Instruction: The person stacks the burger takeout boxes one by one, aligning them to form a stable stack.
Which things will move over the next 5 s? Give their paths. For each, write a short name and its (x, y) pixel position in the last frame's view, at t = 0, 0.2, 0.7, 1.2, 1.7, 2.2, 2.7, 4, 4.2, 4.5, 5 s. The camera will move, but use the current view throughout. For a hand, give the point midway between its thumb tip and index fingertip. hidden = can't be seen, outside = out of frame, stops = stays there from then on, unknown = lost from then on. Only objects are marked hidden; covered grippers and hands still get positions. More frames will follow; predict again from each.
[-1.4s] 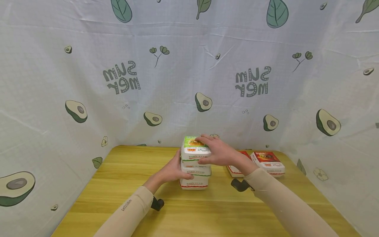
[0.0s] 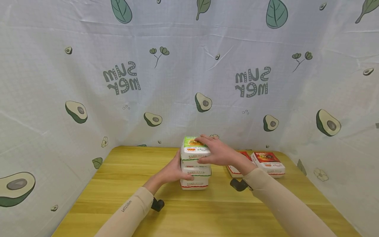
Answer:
left hand: (198, 163) (199, 163) (198, 163) (192, 165) (194, 157) (196, 148) stops
right hand: (203, 151) (203, 151) (203, 151) (203, 151) (203, 151) (203, 152) (203, 152) (223, 145) (227, 145) (233, 148) (237, 157)

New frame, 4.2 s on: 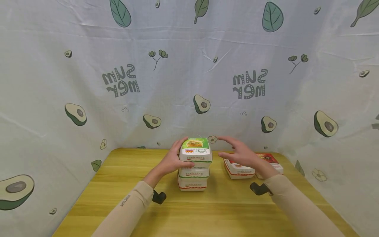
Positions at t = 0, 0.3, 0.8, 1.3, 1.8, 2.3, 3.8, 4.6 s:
right hand: (225, 147) (231, 149) (235, 158) (237, 162) (239, 164) (240, 167) (240, 168) (238, 164)

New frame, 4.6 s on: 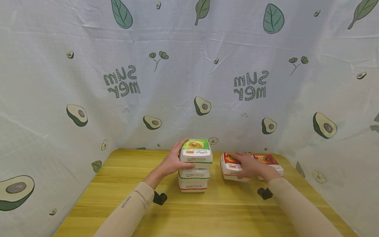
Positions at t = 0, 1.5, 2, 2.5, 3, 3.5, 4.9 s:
red and white burger box: (236, 167) (233, 147) (229, 140) (224, 136) (216, 135) (208, 137) (199, 139)
right hand: (240, 167) (240, 149) (238, 141) (231, 136) (222, 136) (216, 138) (204, 139)

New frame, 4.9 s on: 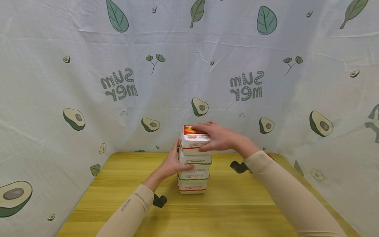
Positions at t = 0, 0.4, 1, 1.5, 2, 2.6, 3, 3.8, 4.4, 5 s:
left hand: (195, 152) (195, 152) (195, 152) (194, 151) (190, 139) stops
right hand: (201, 139) (200, 140) (198, 140) (198, 140) (198, 140) (198, 140) (198, 140) (214, 131) (237, 132) (251, 140)

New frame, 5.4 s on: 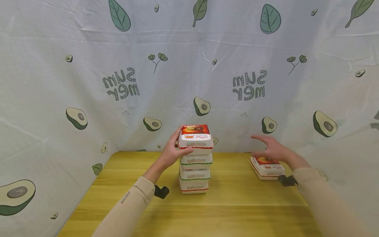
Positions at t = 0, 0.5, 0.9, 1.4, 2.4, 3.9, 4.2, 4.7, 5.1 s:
right hand: (258, 146) (263, 154) (267, 159) (270, 166) (271, 171) (269, 172) (269, 172) (268, 170) (265, 167)

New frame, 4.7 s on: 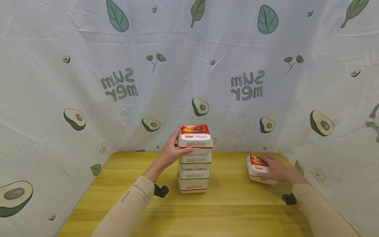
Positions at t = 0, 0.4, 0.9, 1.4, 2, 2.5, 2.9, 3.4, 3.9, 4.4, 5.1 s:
red and white burger box: (262, 169) (260, 166) (257, 161) (251, 154) (245, 146) (239, 140) (235, 135) (232, 128) (228, 124) (223, 121) (213, 121)
right hand: (266, 170) (263, 166) (261, 161) (257, 156) (252, 148) (246, 142) (243, 136) (239, 129) (235, 125) (230, 122) (220, 121)

